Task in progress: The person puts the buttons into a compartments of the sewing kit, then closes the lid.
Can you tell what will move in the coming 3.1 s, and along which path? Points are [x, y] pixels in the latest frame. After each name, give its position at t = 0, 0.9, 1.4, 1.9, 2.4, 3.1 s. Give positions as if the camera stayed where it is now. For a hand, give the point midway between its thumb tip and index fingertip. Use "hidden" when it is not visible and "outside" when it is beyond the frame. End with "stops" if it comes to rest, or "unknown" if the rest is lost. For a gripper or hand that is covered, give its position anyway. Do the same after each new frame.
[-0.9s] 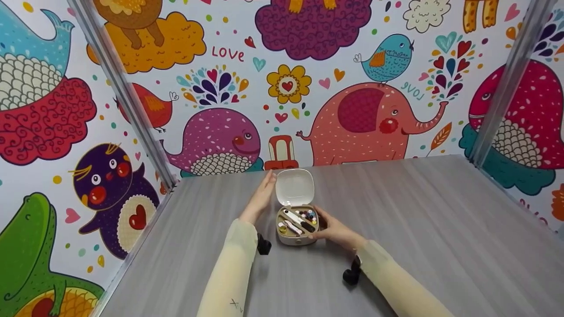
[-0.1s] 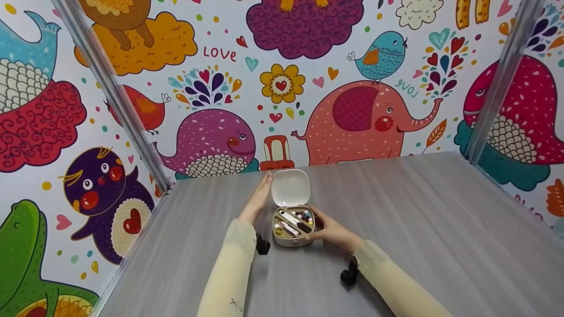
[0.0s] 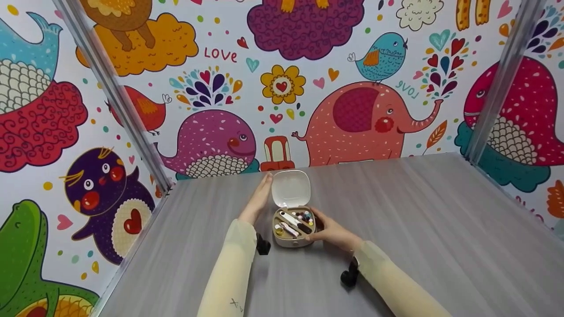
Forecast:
left hand: [269, 176] [269, 178] [274, 187] [285, 199] [287, 213] unknown

